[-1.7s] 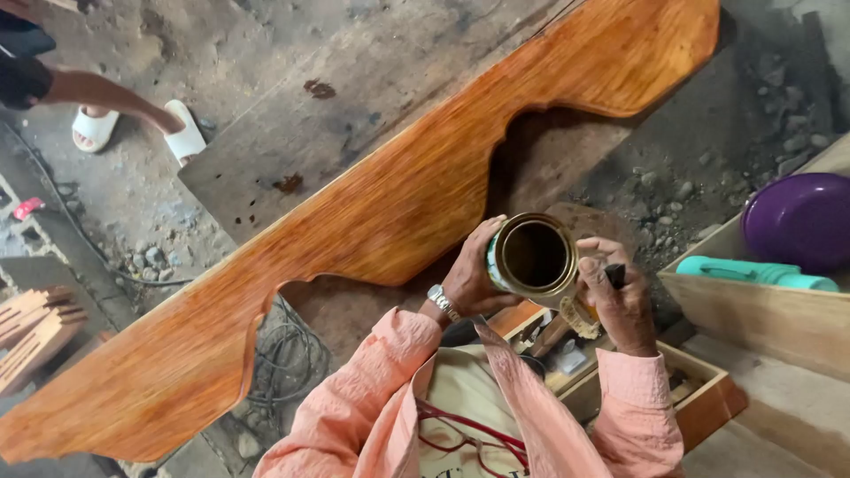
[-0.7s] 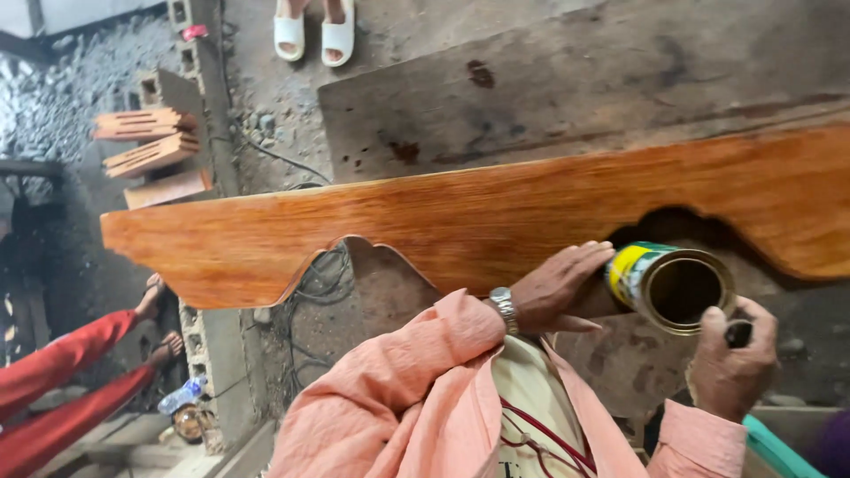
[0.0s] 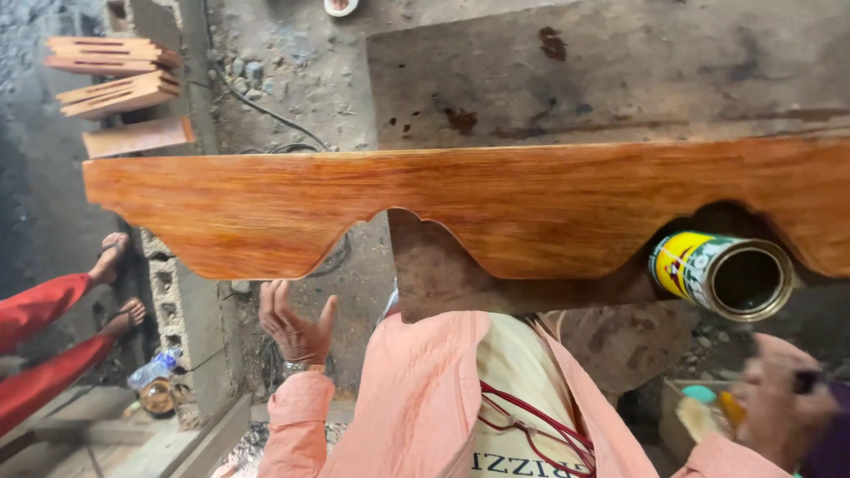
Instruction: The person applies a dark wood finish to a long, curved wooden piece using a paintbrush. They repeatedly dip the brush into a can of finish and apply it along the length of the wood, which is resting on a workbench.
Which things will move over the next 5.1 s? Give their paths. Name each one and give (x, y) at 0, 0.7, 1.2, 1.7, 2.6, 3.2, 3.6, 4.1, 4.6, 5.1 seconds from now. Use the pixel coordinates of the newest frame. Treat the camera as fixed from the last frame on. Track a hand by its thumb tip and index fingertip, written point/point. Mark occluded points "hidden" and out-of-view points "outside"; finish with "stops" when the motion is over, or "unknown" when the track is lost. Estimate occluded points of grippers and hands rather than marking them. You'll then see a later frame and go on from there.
long curved wooden board: (525, 206) (508, 206) (519, 206) (516, 206) (519, 204) (537, 198) (546, 178) (559, 161) (561, 131) (551, 119)
yellow-handled paintbrush: (733, 406) (580, 346) (568, 345) (569, 341) (562, 335) (584, 334) (608, 306) (629, 264) (684, 201) (707, 172)
left hand: (336, 300)/(286, 283) (379, 232)/(391, 175) (378, 211)/(393, 159) (382, 206)/(399, 154) (385, 209)/(403, 149) (375, 209)/(396, 146) (374, 194)/(394, 146) (378, 182)/(396, 139) (373, 169)/(398, 126) (388, 165)/(411, 108)
right hand: (756, 336)/(761, 339) (589, 288)/(579, 291) (597, 280)/(588, 297) (595, 278)/(590, 295) (591, 283)/(598, 310) (616, 284)/(626, 294) (651, 248)/(654, 253) (671, 194)/(668, 206) (682, 131)/(728, 137) (705, 109)/(726, 115)

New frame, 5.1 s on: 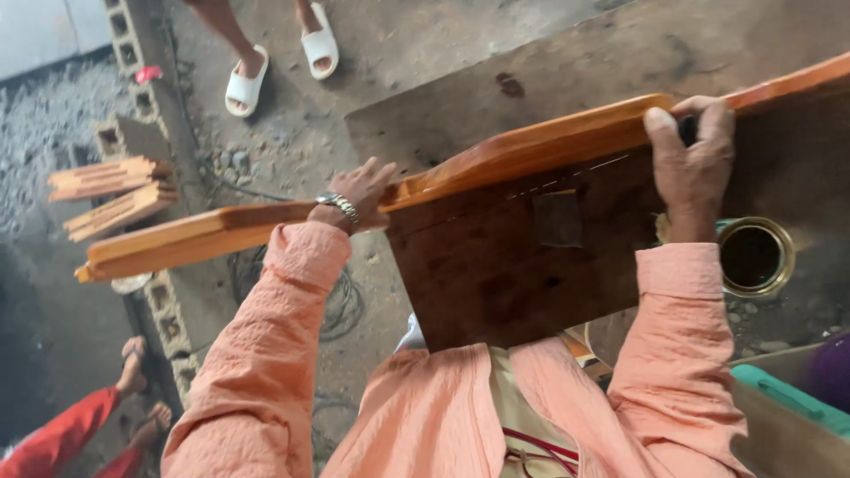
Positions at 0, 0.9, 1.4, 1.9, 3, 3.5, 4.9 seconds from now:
long curved wooden board: (525, 150) (432, 174) (451, 176) (460, 173) (514, 156) (530, 155) (530, 155)
yellow-handled paintbrush: (677, 166) (464, 180) (375, 157) (358, 136) (360, 172) (383, 157) (650, 85)
left hand: (385, 222)/(395, 167) (153, 347)/(136, 285) (345, 237)/(327, 211) (350, 238)/(329, 212) (369, 229)/(359, 197) (374, 219)/(370, 189) (449, 301)/(438, 260)
right hand: (657, 113)/(677, 114) (527, 115)/(530, 116) (350, 87)/(360, 92) (318, 79)/(307, 60) (330, 115)/(339, 116) (356, 86)/(359, 95) (730, 38)/(736, 77)

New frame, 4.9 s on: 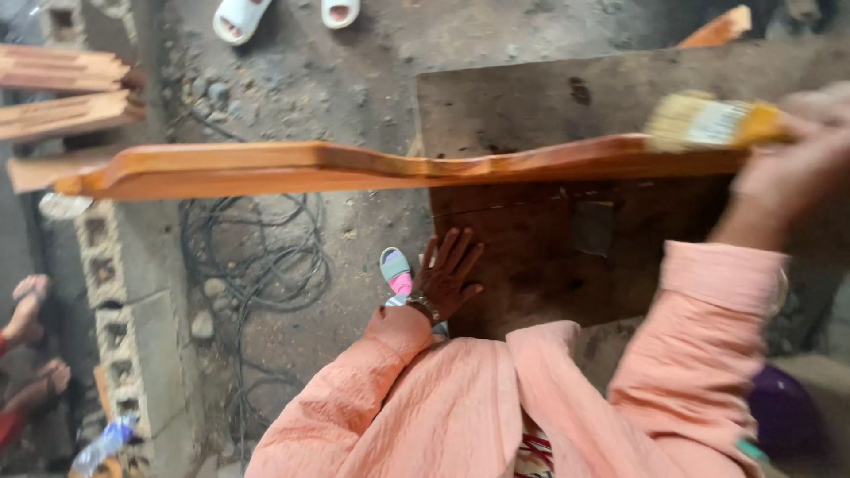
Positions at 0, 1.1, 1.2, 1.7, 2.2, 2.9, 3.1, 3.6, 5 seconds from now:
yellow and green can of wood finish: (729, 287) (729, 287) (729, 287) (744, 285) (744, 286) (600, 300) (598, 300) (614, 305) (594, 297)
yellow-handled paintbrush: (750, 123) outside outside outside (843, 285) (785, 328) (716, 340) (655, 322) (676, 324)
left hand: (483, 287)/(483, 244) (582, 291)/(579, 266) (638, 296)/(629, 264) (727, 327)/(745, 250) (745, 322)/(748, 256) (632, 324)/(590, 288) (632, 323)/(580, 289) (643, 336)/(603, 296) (626, 327)/(576, 280)
right hand: (842, 101)/(834, 135) outside outside outside outside (829, 332)/(816, 326) (729, 338)/(736, 333) (665, 320)/(656, 310) (713, 341)/(705, 328)

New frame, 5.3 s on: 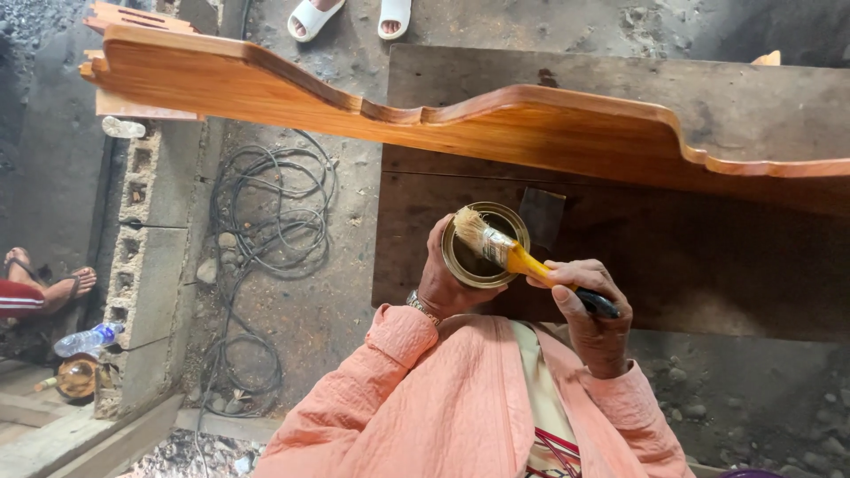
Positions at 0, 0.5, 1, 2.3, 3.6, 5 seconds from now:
yellow-handled paintbrush: (523, 260) (530, 264) (537, 279) (549, 267) (638, 244) outside
left hand: (505, 290)/(455, 218) (503, 297)/(453, 224) (497, 290)/(469, 226) (500, 291)/(467, 225) (514, 285)/(469, 221) (426, 265)/(385, 256)
right hand: (553, 286)/(552, 276) (562, 294)/(559, 284) (568, 282)/(565, 283) (592, 250)/(581, 255) (676, 246)/(663, 249) outside

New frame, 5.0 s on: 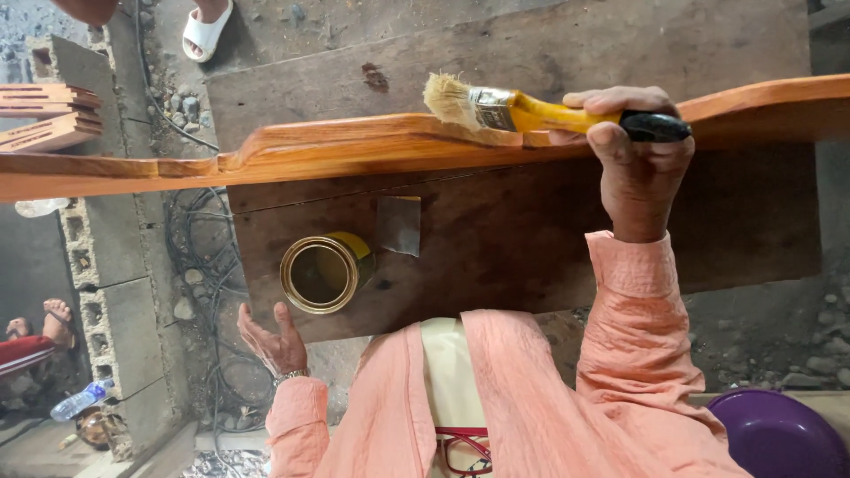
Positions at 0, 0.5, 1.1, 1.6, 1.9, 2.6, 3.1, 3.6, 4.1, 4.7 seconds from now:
yellow-handled paintbrush: (534, 113) (581, 132) (590, 140) (579, 118) (586, 116) (614, 125) (572, 138) (583, 137) (615, 116) (599, 139)
right hand: (603, 131)/(593, 112) (609, 134)/(615, 129) (635, 114)/(632, 125) (619, 75)/(618, 89) (634, 74)/(633, 93) (647, 85)/(655, 98) (542, 140)/(555, 143) (580, 131)/(591, 137) (617, 102)/(623, 110) (605, 128)/(608, 140)

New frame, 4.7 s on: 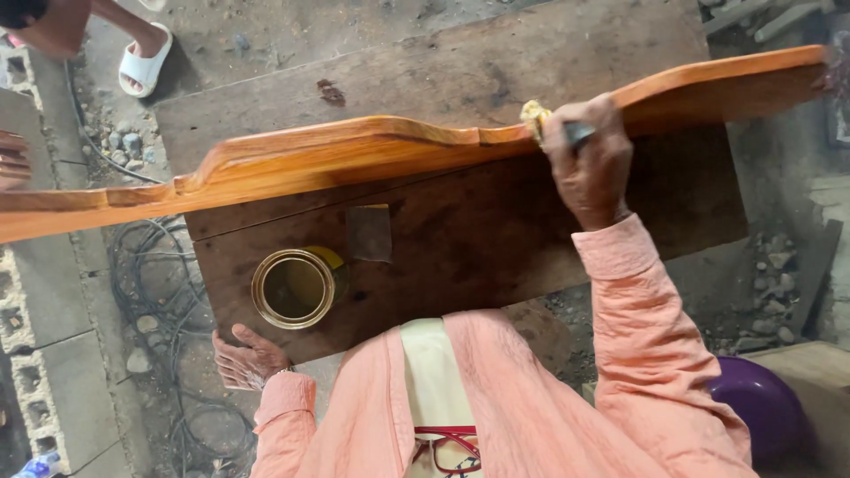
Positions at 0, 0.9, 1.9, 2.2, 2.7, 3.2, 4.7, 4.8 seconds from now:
yellow-handled paintbrush: (550, 125) (740, 99) (788, 145) (685, 179) (782, 141) (770, 186) (754, 161) (726, 159)
left hand: (239, 327)/(215, 335) (290, 213)/(230, 144) (387, 151)/(334, 91) (393, 146)/(342, 89) (525, 202)/(529, 140) (531, 193)/(542, 129) (543, 187)/(548, 125) (541, 188)/(547, 128)
right hand: (554, 114)/(558, 125) (704, 110)/(723, 98) (796, 168)/(768, 166) (695, 202)/(670, 205) (769, 162)/(776, 155) (746, 210)/(752, 202) (725, 175)/(764, 164) (699, 171)/(740, 160)

